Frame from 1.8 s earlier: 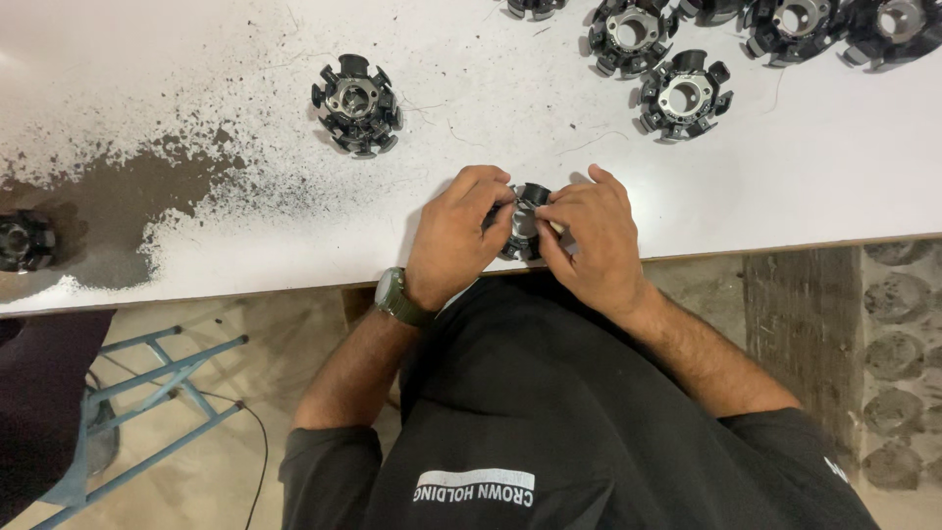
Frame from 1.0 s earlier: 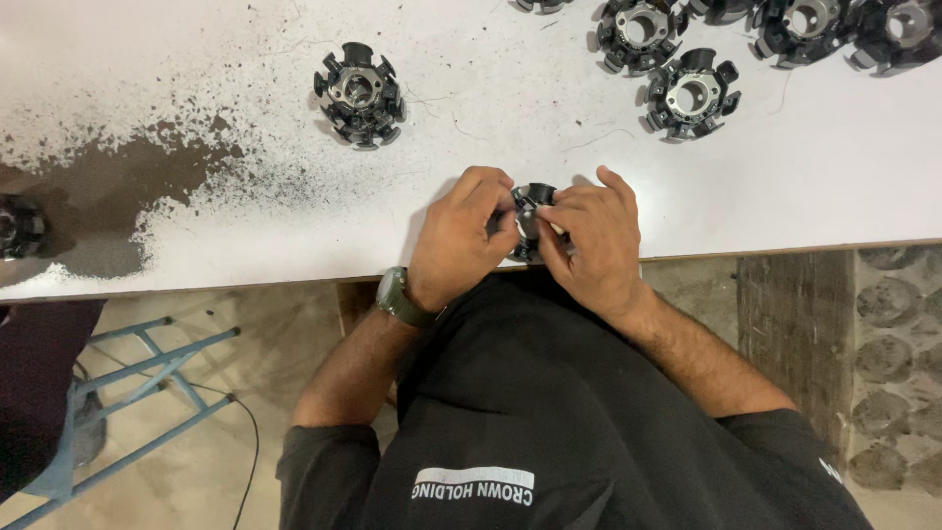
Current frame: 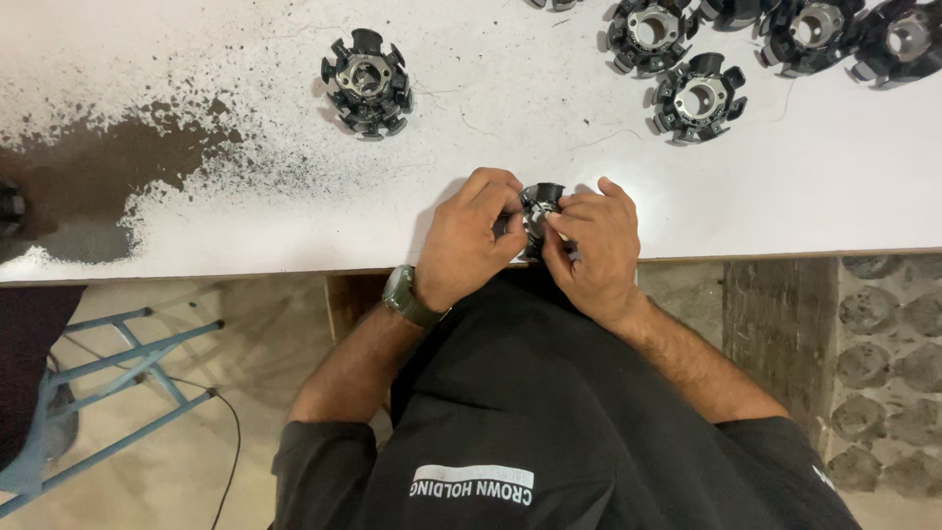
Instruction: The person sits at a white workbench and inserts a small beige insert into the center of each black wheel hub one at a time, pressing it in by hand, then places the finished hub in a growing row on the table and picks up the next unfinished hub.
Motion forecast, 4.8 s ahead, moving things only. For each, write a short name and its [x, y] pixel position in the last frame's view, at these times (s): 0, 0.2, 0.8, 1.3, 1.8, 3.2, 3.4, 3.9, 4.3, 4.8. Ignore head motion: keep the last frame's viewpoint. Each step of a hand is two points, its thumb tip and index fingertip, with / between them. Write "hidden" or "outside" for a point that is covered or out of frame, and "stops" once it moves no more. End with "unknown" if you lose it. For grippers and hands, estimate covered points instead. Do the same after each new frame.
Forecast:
black hub with metal center: [536, 221] [535, 221] [659, 127] stops
black hub with metal center: [365, 78] [365, 78] [372, 72] [510, 209] [513, 213] [512, 213] [512, 213] [512, 214] stops
small blade tool with beige handle: [559, 231] [553, 227] [683, 124] [585, 218] [550, 225] [546, 222] [562, 215] [559, 208] [559, 206] [548, 222]
left hand: [517, 221]/[513, 211] [516, 221]/[511, 211] [435, 113]/outside [528, 236]/[531, 183] [513, 214]/[509, 200] [506, 212]/[495, 200] [511, 215]/[497, 195] [509, 205]/[508, 183] [502, 214]/[506, 202] [504, 206]/[504, 193]
right hand: [548, 223]/[552, 215] [551, 222]/[550, 214] [668, 125]/[677, 122] [583, 224]/[594, 207] [543, 224]/[545, 210] [542, 223]/[540, 208] [552, 214]/[557, 200] [547, 207]/[552, 196] [546, 206]/[549, 193] [536, 221]/[538, 209]

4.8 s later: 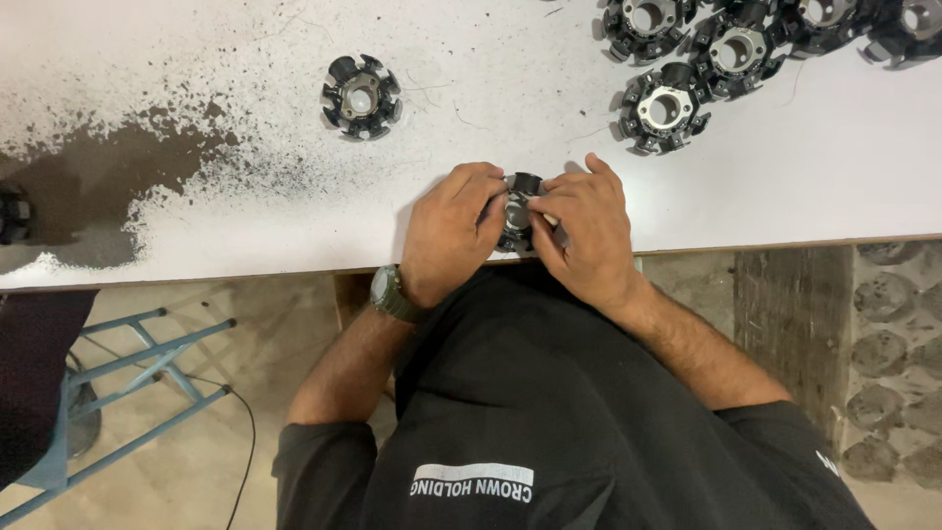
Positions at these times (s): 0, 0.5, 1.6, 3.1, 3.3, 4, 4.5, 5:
black hub with metal center: [515, 213] [510, 214] [573, 107] [566, 83] stops
black hub with metal center: [361, 99] [361, 99] [485, 205] [500, 217] stops
small blade tool with beige handle: [546, 216] [540, 218] [589, 85] [533, 225] [535, 225] [530, 225] [538, 211] [537, 210]
left hand: [501, 201]/[501, 188] [495, 212]/[491, 202] [491, 248]/[498, 144] [500, 215]/[493, 209] [497, 217]/[488, 215] [486, 212]/[474, 207] [491, 213]/[481, 198] [493, 210]/[481, 195]
right hand: [535, 216]/[535, 203] [532, 216]/[531, 205] [586, 93]/[592, 78] [525, 226]/[526, 211] [527, 226]/[527, 210] [528, 225]/[523, 210] [532, 214]/[533, 199] [530, 211]/[532, 198]

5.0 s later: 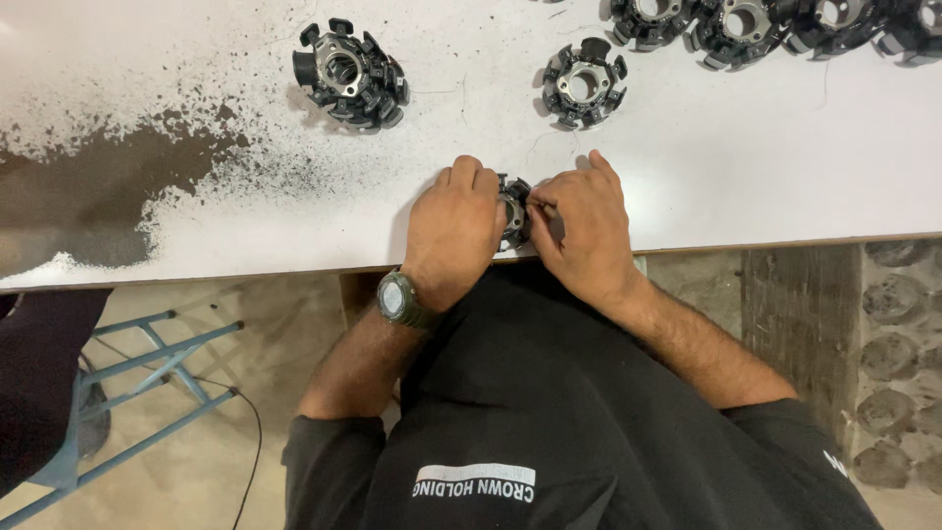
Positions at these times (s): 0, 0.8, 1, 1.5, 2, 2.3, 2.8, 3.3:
black hub with metal center: [500, 213] [510, 210] [515, 212] [517, 214] [517, 215] [520, 216] [751, 117] [795, 95]
small blade tool with beige handle: [543, 208] [549, 195] [551, 206] [543, 217] [628, 181] [682, 158] [780, 117] [574, 97]
left hand: [500, 208]/[488, 194] [496, 210]/[502, 191] [499, 199]/[501, 179] [493, 208]/[493, 194] [492, 218]/[490, 206] [499, 221]/[499, 207] [421, 179]/[374, 128] [388, 151]/[360, 41]
right hand: [536, 209]/[538, 196] [541, 197]/[541, 182] [540, 207]/[542, 193] [534, 217]/[534, 205] [531, 218]/[530, 210] [536, 220]/[529, 209] [762, 125]/[783, 115] [578, 103]/[567, 93]

